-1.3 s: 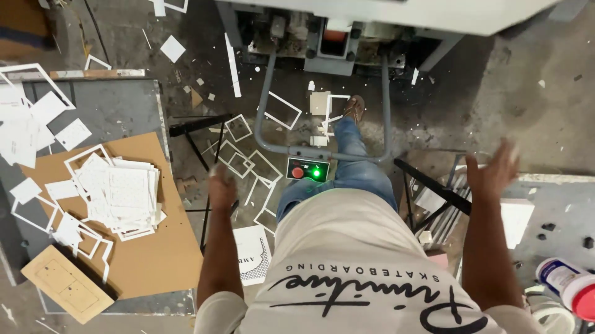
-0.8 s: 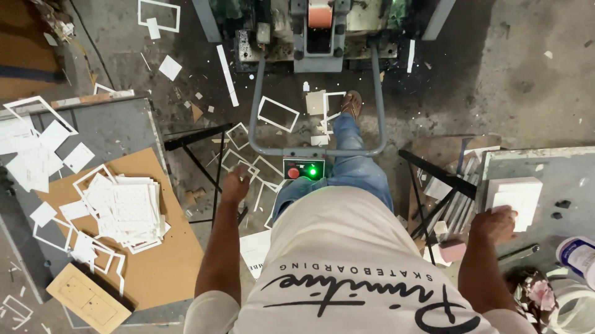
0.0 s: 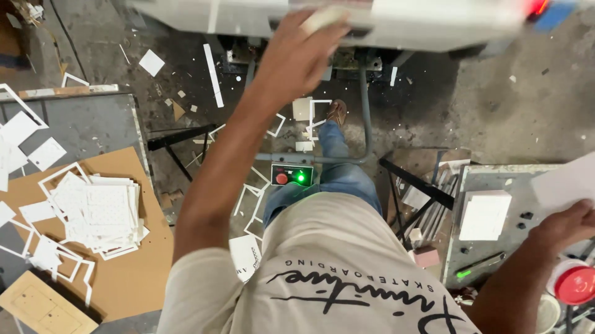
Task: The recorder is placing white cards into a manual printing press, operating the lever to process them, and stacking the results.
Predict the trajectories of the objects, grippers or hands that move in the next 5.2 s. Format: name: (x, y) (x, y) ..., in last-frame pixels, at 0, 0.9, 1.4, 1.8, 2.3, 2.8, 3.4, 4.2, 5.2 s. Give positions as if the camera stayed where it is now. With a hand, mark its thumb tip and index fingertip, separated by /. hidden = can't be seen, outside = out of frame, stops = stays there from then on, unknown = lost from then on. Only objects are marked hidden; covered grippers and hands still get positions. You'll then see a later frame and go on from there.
white card: hidden (301, 134) (95, 168) (106, 206) (113, 209) (113, 209) (113, 209) (113, 209) hidden
white card: (567, 184) (323, 54) (296, 51) (294, 33) hidden hidden hidden (306, 86) (69, 206)
white card: (486, 217) (486, 217) (486, 217) (486, 217) (486, 217) (487, 222) (534, 215) (411, 69) (290, 59)
left hand: (330, 48)/(344, 25) (295, 152)/(302, 133) (109, 181)/(101, 170) (136, 211)/(99, 207) (216, 187)/(209, 173) (237, 178)/(238, 166) (279, 133)/(283, 118) (333, 140)/(320, 98) (107, 212)/(78, 210)
right hand: (580, 205)/(574, 201) (329, 85)/(323, 72) (311, 85)/(306, 66) (306, 57)/(313, 24) (430, 162)/(470, 149) (465, 225)/(471, 227) (531, 228)/(535, 225) (416, 95)/(411, 80) (284, 89)/(293, 57)

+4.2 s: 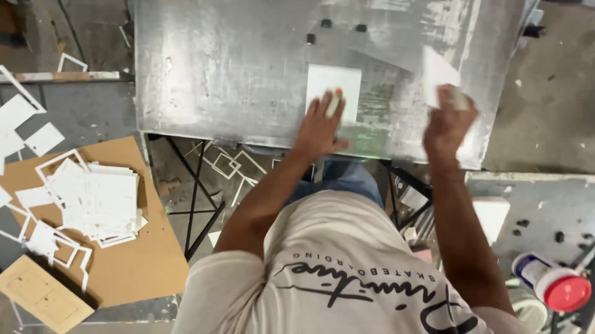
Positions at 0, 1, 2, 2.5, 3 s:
white card: (334, 92) (77, 195) (127, 210) stops
white card: (440, 78) (307, 59) hidden hidden hidden
white card: (491, 220) hidden (489, 235) (491, 234) hidden
left hand: (350, 145)/(340, 101) (115, 200)/(85, 196) (238, 186)/(236, 174) (250, 167)/(250, 155) (374, 62)/(393, 41)
right hand: (442, 105)/(438, 89) (303, 88)/(315, 56) (462, 230)/(486, 236) (481, 242)/(479, 245) unknown

